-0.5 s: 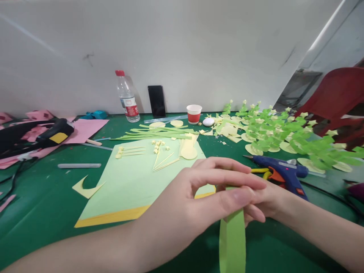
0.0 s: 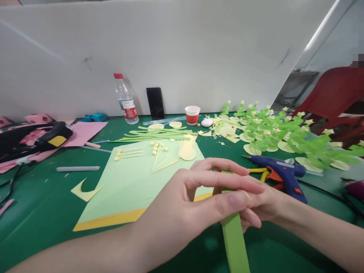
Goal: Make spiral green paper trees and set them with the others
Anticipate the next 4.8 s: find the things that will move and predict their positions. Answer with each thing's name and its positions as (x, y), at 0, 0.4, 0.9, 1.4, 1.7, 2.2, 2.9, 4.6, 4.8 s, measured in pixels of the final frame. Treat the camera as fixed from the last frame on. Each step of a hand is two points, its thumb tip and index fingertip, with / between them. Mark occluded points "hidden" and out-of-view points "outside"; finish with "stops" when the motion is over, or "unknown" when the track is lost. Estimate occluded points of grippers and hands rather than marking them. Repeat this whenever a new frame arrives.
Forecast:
long green paper strip: (234, 235) hidden hidden hidden hidden hidden hidden (180, 242) (180, 239)
left hand: (250, 195)/(277, 205) (249, 196)/(279, 208) (233, 182)/(242, 194) (220, 177)/(232, 190) (219, 173)/(225, 186) (212, 166)/(215, 187) (205, 157)/(210, 165) (180, 211)/(173, 219) (216, 183)/(213, 186)

